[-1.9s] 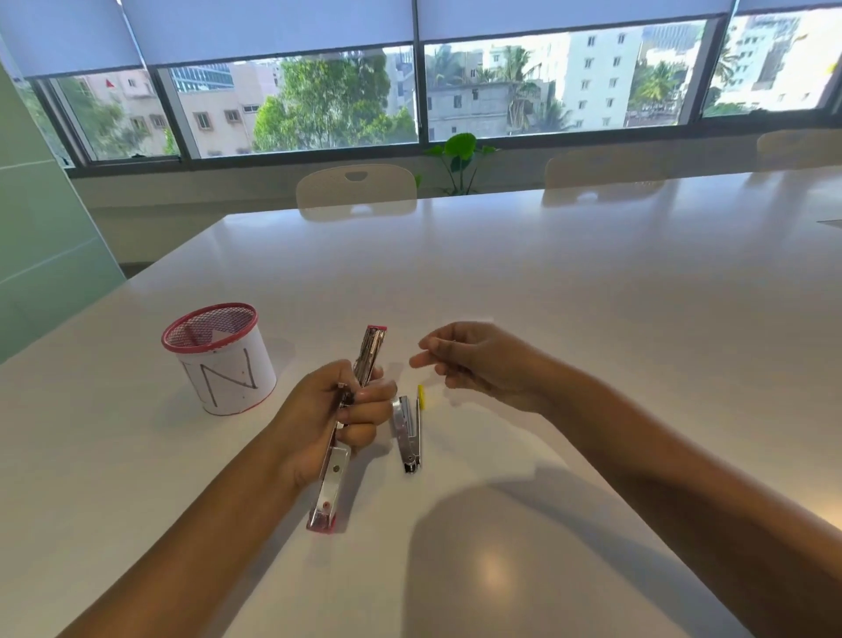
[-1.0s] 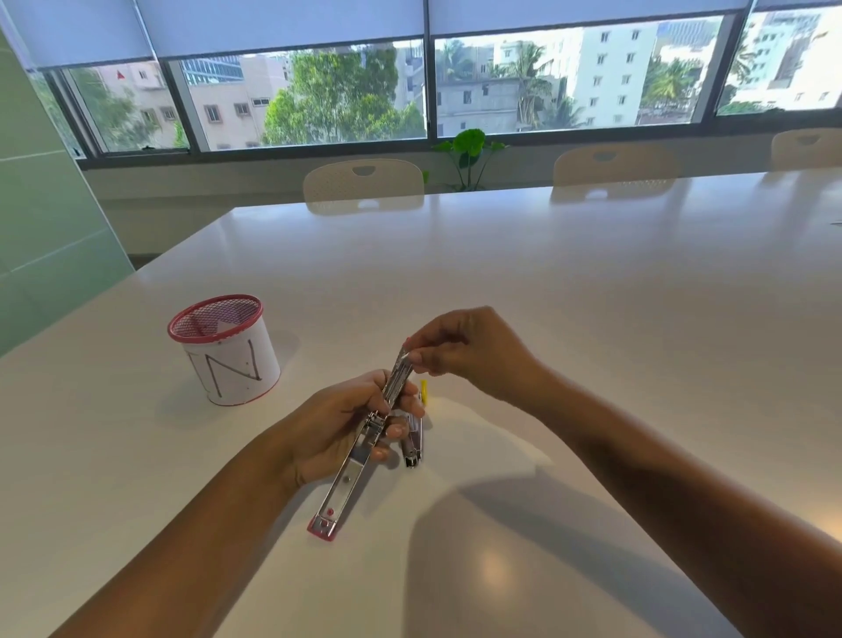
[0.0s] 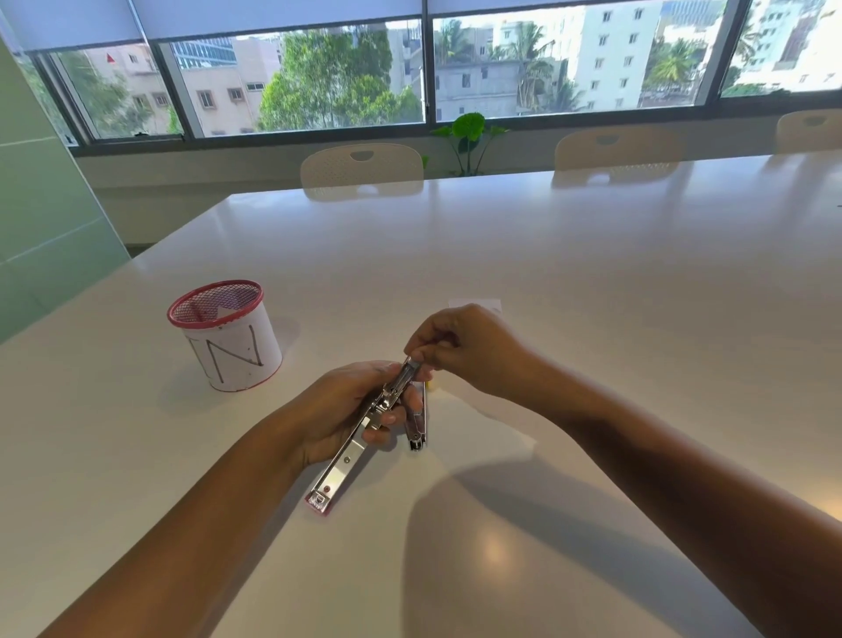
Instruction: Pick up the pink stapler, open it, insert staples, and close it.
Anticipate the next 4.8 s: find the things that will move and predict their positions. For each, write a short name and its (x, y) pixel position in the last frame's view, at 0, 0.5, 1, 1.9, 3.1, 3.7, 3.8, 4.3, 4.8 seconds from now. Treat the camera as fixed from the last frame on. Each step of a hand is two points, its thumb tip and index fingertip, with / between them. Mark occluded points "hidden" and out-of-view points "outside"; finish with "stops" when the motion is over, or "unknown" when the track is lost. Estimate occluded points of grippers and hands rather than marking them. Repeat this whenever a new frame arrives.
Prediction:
strip of staples: (410, 367) (409, 380) (408, 354) hidden (390, 365) (398, 355) (399, 355) (394, 369) hidden
left hand: (407, 369)/(436, 382) (410, 370)/(428, 395) (397, 361)/(426, 374) (387, 370)/(413, 370) (387, 363)/(408, 375) (386, 359)/(418, 374) (386, 360)/(419, 373) (388, 364)/(414, 385) (381, 367)/(417, 378)
right hand: (412, 353)/(404, 351) (405, 369)/(400, 363) (404, 340)/(403, 341) (410, 355)/(394, 353) (389, 359)/(385, 353) (399, 347)/(392, 338) (401, 347)/(394, 340) (397, 355)/(387, 354) (422, 352)/(394, 351)

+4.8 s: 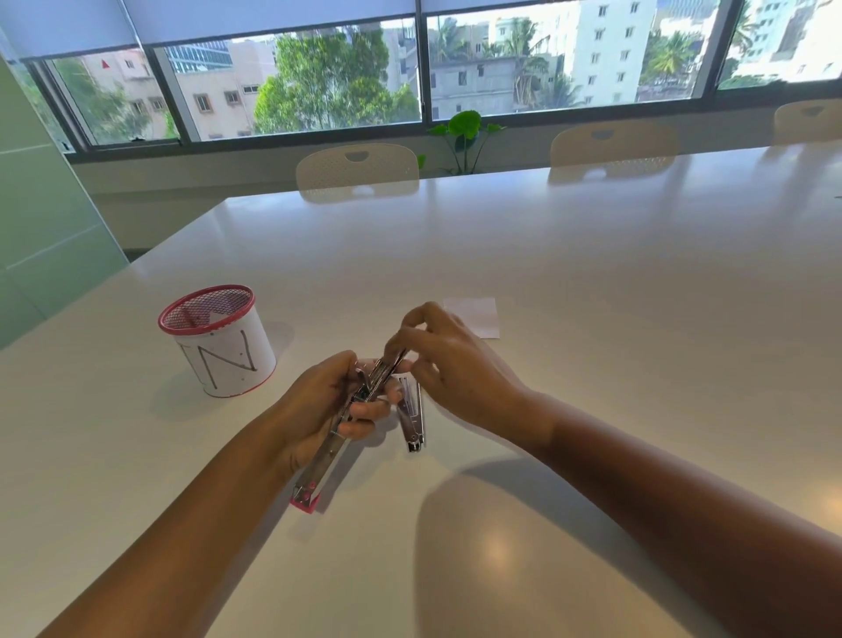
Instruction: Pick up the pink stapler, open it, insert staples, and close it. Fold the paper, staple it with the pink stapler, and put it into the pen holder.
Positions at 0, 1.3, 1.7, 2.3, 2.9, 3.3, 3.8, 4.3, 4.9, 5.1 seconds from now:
pink and silver stapler: (346, 421) (342, 395) (328, 393) (347, 348) (398, 353) (464, 370) (470, 396) (465, 405) stops
small white paper: (472, 317) (472, 317) (472, 317) (472, 317) (472, 317) (472, 317) (472, 317) (472, 317) (459, 328) (455, 324)
left hand: (373, 370)/(409, 380) (367, 351)/(386, 337) (348, 348)/(350, 357) (368, 351)/(385, 352) (400, 342)/(416, 366) (341, 323)/(369, 345) (343, 327)/(366, 347) (344, 323)/(365, 344) (346, 326)/(367, 345) (356, 326)/(373, 346)
right hand: (414, 354)/(386, 354) (439, 343)/(403, 314) (397, 370)/(368, 341) (334, 380)/(342, 353) (403, 293)/(420, 320) (437, 321)/(467, 323) (432, 344)/(476, 346) (458, 312)/(487, 310) (490, 331)/(471, 330) (484, 315)/(473, 313)

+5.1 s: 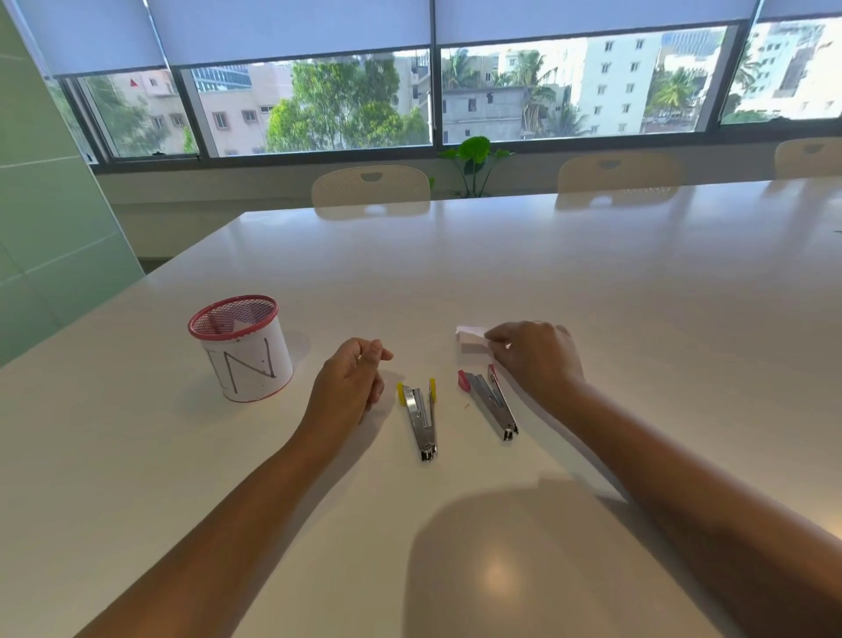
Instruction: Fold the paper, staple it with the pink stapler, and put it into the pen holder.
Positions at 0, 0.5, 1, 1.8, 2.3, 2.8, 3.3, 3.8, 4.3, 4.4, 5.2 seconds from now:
small white paper: (475, 337) (416, 347) (378, 351) (379, 342) (395, 334) (410, 367) (410, 373) (399, 375) (428, 313) (415, 324) (374, 335)
left hand: (375, 338)/(390, 357) (394, 357)/(404, 365) (379, 341)/(397, 344) (374, 343)/(387, 337) (378, 339)/(385, 325) (393, 346)/(386, 322) (409, 370)/(387, 382) (402, 363)/(396, 369) (403, 359)/(410, 349) (407, 356)/(416, 351) (358, 342)/(362, 340)
right hand: (495, 332)/(485, 330) (440, 317)/(445, 284) (430, 366)/(391, 315) (421, 352)/(394, 324) (427, 333)/(421, 329) (423, 346)/(416, 347) (408, 359)/(395, 358) (407, 359)/(399, 347) (463, 306)/(457, 304) (449, 318)/(445, 315) (458, 399)/(484, 353)

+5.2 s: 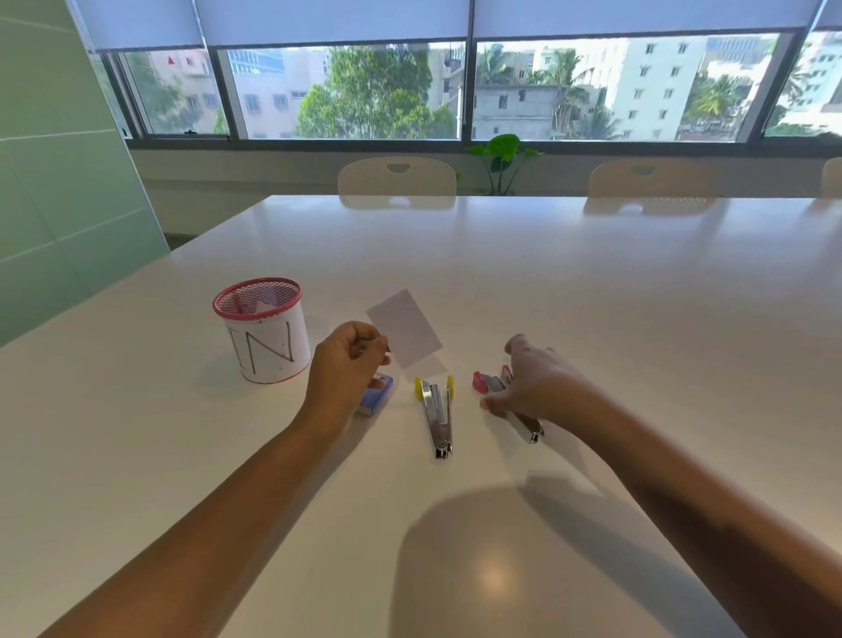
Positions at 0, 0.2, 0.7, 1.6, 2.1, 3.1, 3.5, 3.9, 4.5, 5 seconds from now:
pink and silver stapler: (510, 405) (491, 394) (448, 394) (440, 395) (445, 394) (524, 400) (523, 413) stops
small white paper: (404, 328) (395, 327) (416, 343) (424, 344) (425, 344) (415, 347) (435, 352) (445, 330) (428, 358) (430, 360)
left hand: (379, 333)/(383, 331) (366, 322)/(369, 319) (388, 319)/(392, 317) (429, 337)/(430, 330) (425, 340)/(433, 341) (405, 344)/(404, 322) (422, 353)/(429, 330) (372, 302)/(407, 328) (430, 356)/(436, 346) (421, 350)/(437, 342)
right hand: (475, 399)/(505, 355) (466, 386)/(470, 373) (430, 381)/(431, 374) (425, 370)/(422, 360) (422, 366)/(425, 358) (493, 382)/(516, 346) (451, 368)/(436, 314) (461, 325)/(481, 342) (439, 354)/(445, 368) (434, 361)/(446, 365)

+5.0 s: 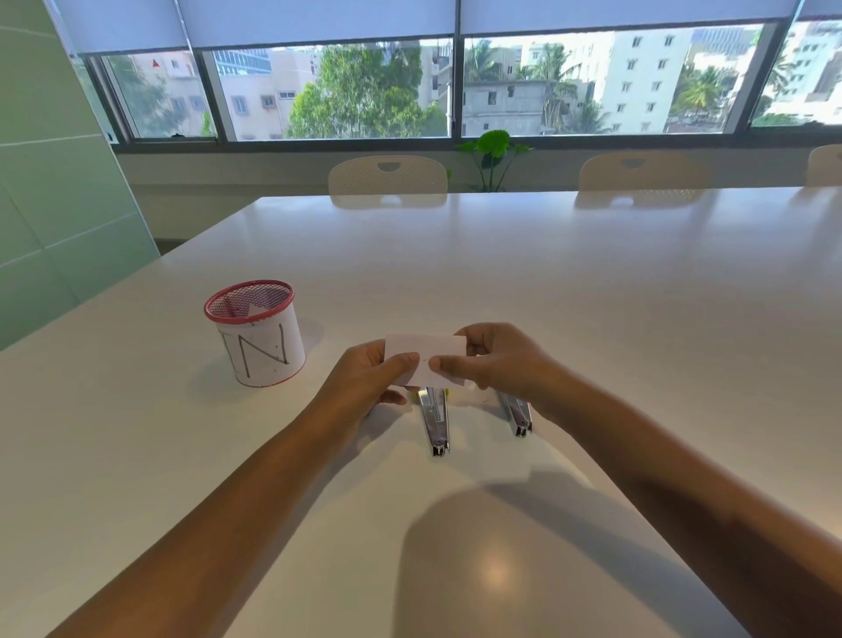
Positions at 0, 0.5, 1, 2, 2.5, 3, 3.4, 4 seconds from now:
small white paper: (425, 358) (422, 356) (422, 353) (385, 333) (247, 273) (260, 286) (249, 291) (246, 301)
left hand: (415, 349)/(431, 340) (423, 354)/(428, 345) (415, 347)/(427, 341) (370, 315)/(372, 307) (210, 243)/(235, 238) (241, 256)/(259, 249) (245, 269)/(255, 261) (461, 401)/(448, 354)
right hand: (428, 359)/(440, 362) (428, 351)/(443, 367) (432, 353)/(434, 362) (443, 327)/(442, 337) (442, 323)/(441, 331) (450, 334)/(446, 341) (506, 328)/(500, 329) (469, 394)/(498, 346)

